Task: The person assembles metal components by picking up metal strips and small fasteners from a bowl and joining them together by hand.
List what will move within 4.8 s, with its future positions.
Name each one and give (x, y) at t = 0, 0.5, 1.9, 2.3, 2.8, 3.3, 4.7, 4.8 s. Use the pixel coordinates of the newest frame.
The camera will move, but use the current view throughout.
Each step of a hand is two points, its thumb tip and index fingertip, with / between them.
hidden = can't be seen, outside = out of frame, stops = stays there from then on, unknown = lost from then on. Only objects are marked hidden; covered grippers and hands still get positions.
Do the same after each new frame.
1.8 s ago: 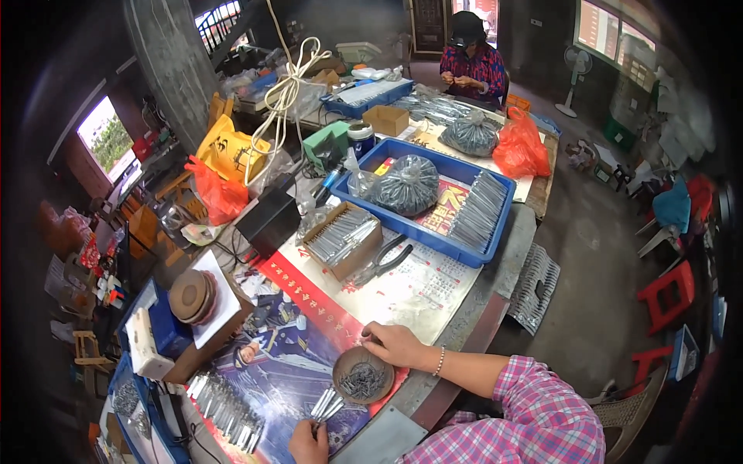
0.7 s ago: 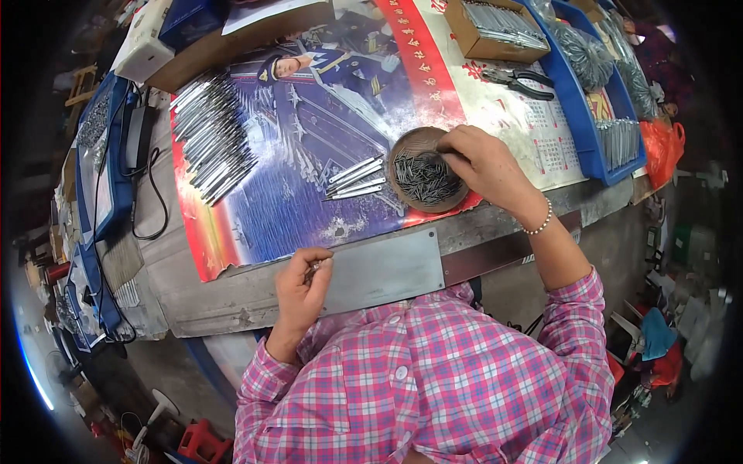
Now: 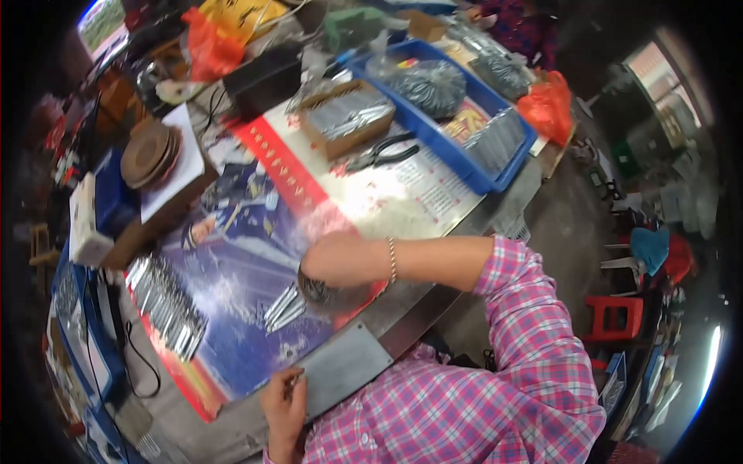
thin silver metal strip: (290, 385) (295, 371) (325, 355) (332, 358) (330, 352) (234, 342) hidden hidden
small dark metal fastener: hidden hidden (326, 348) (336, 352) (334, 344) (239, 338) hidden hidden
left hand: (301, 380)/(298, 373) (309, 368)/(305, 357) (324, 363)/(324, 352) (332, 364)/(330, 354) (330, 358)/(331, 352) (235, 355)/(232, 343) (261, 336)/(261, 331) (263, 335)/(263, 330)
right hand: (331, 273)/(329, 270) (345, 270)/(349, 258) (335, 344)/(323, 332) (342, 345)/(332, 337) (336, 337)/(340, 330) (330, 324)/(331, 324) (359, 304)/(358, 296) (360, 299)/(359, 293)

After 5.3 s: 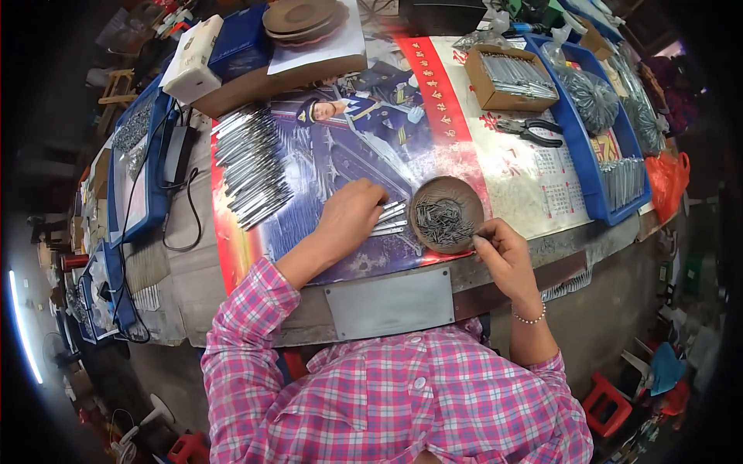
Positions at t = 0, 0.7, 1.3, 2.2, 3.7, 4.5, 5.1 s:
thin silver metal strip: (391, 205) (346, 197) (316, 235) hidden hidden (323, 232) (316, 267)
left hand: (378, 208)/(383, 198) (333, 207)/(345, 186) (325, 254)/(325, 233) (689, 310)/(702, 277) unknown
right hand: (475, 241)/(475, 237) (468, 244)/(469, 239) (456, 203)/(458, 193) (467, 261)/(465, 248) (457, 253)/(459, 241) (477, 182)/(480, 176) (464, 189)/(465, 185)

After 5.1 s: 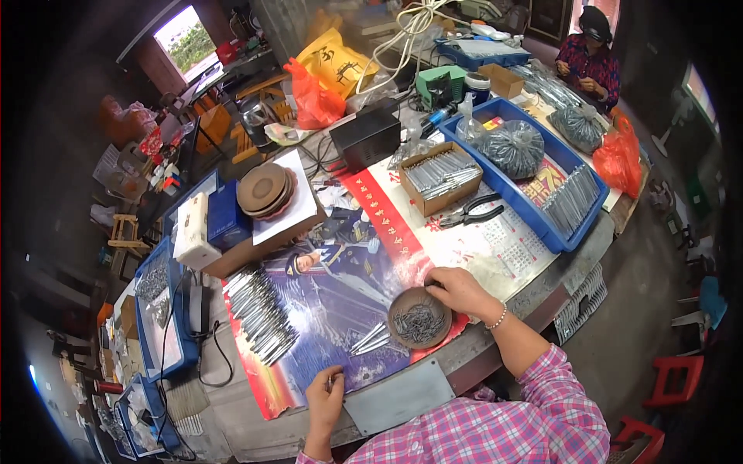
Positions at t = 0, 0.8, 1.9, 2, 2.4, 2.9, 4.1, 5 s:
thin silver metal strip: (331, 382) (327, 381) (329, 386) (328, 393) (336, 393) (348, 395) (346, 395) (344, 403)
left hand: (339, 376)/(338, 369) (338, 375)/(338, 367) (342, 385)/(342, 375) (342, 391)/(342, 381) (349, 391)/(349, 381) (358, 394)/(359, 384) (359, 398)/(360, 386) (351, 403)/(355, 393)
right hand: (431, 287)/(431, 283) (427, 285)/(430, 282) (419, 303)/(415, 300) (414, 307)/(410, 302) (416, 300)/(413, 298) (413, 311)/(407, 306) (416, 314)/(406, 310) (438, 313)/(437, 305)

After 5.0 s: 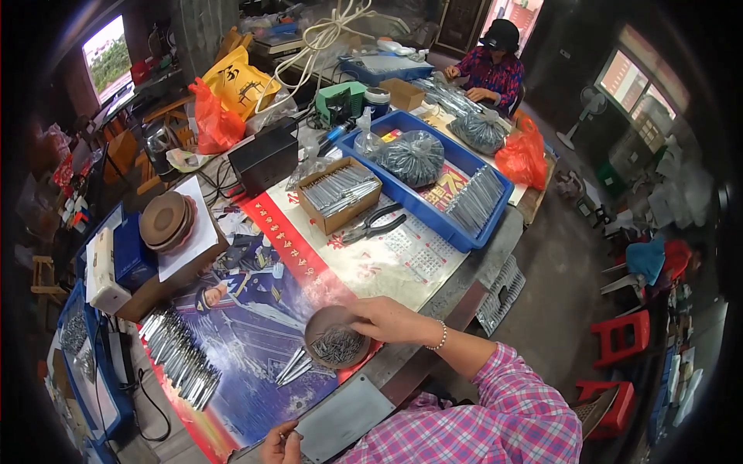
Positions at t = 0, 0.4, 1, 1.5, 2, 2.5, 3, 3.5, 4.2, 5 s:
thin silver metal strip: (287, 436) (290, 431) (297, 430) (295, 410) (321, 403) (323, 407) (330, 408) (322, 409) (196, 368) hidden
left hand: (295, 435)/(294, 424) (291, 433)/(302, 420) (301, 433)/(306, 418) (298, 414)/(298, 400) (322, 409)/(320, 401) (324, 413)/(322, 406) (332, 415)/(325, 409) (324, 418)/(317, 413) (191, 373)/(189, 366) (195, 378)/(191, 368)
right hand: (355, 329)/(353, 321) (361, 320)/(357, 312) (329, 325)/(327, 320) (335, 325)/(329, 317) (335, 389)/(325, 386) (333, 395)/(323, 388) (339, 399)/(331, 393) (328, 402)/(331, 397) (338, 390)/(341, 384) (206, 347)/(206, 334)

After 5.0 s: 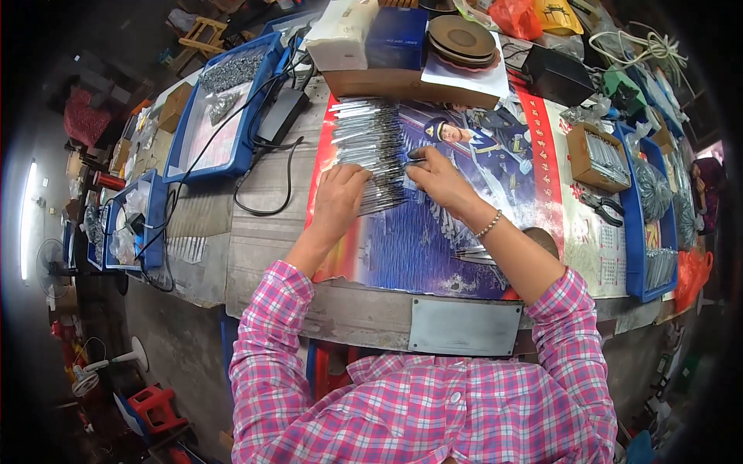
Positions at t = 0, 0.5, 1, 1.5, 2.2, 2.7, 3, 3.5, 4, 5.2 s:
left hand: (363, 185)/(369, 174) (342, 187)/(343, 172) (325, 214)/(322, 193) (376, 292)/(372, 272) (382, 294)/(377, 276) (379, 291)/(374, 274) (374, 294)/(370, 277) (372, 294)/(371, 276) (374, 299)/(374, 281) (461, 250)/(468, 240)
right hand: (407, 169)/(409, 158) (407, 171)/(409, 162) (425, 187)/(427, 174) (526, 221)/(522, 217) (532, 216)/(528, 216) (534, 215)/(531, 215) (530, 216)/(527, 214) (533, 210)/(529, 209) (537, 220)/(533, 218) (535, 218)/(530, 216)

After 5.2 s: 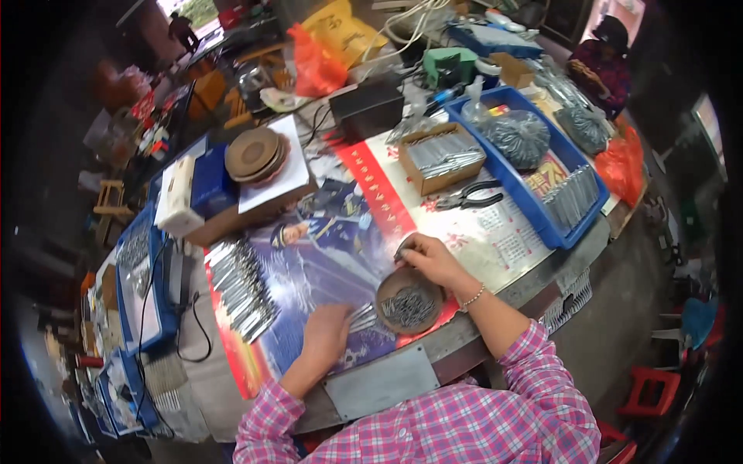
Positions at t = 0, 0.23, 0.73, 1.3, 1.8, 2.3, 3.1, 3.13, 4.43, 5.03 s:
thin silver metal strip: (361, 310) (365, 308) (347, 298) (353, 331) (337, 346) (306, 353) (307, 369) (307, 367) (316, 371) (314, 365)
left hand: (348, 319)/(351, 308) (349, 318)/(354, 307) (338, 311)/(337, 291) (356, 339)/(348, 318) (345, 338)/(346, 322) (321, 350)/(319, 332) (317, 364)/(314, 359) (316, 364)/(314, 359) (320, 370)/(319, 366) (315, 367)/(316, 363)
right hand: (405, 252)/(401, 253) (405, 250)/(402, 251) (407, 248)/(402, 248) (373, 320)/(370, 312) (366, 343)/(360, 337) (413, 287)/(409, 283) (428, 266)/(428, 260) (428, 264)/(427, 258) (398, 292)/(395, 287) (410, 273)/(408, 266)

